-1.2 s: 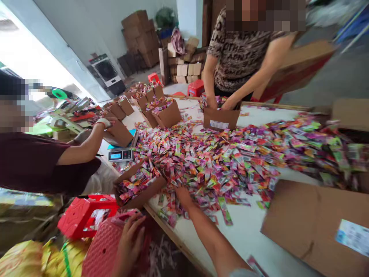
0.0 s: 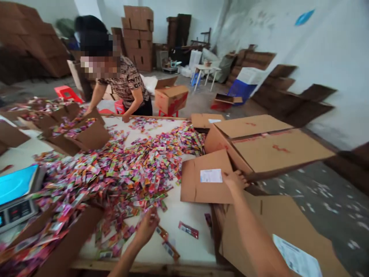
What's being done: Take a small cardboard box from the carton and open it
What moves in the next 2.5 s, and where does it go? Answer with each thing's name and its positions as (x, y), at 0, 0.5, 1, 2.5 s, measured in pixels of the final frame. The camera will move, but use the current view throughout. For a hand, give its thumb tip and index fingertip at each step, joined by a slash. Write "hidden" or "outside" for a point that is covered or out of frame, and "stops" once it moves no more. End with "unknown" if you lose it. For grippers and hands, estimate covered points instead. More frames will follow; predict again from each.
small cardboard box with white label: (208, 178) (198, 202) (165, 225) (159, 238)
left hand: (157, 217)/(155, 208) (143, 184)/(141, 187) (134, 202)/(135, 197) (138, 236)/(140, 219)
right hand: (222, 172)/(233, 172) (220, 193)/(212, 189) unknown

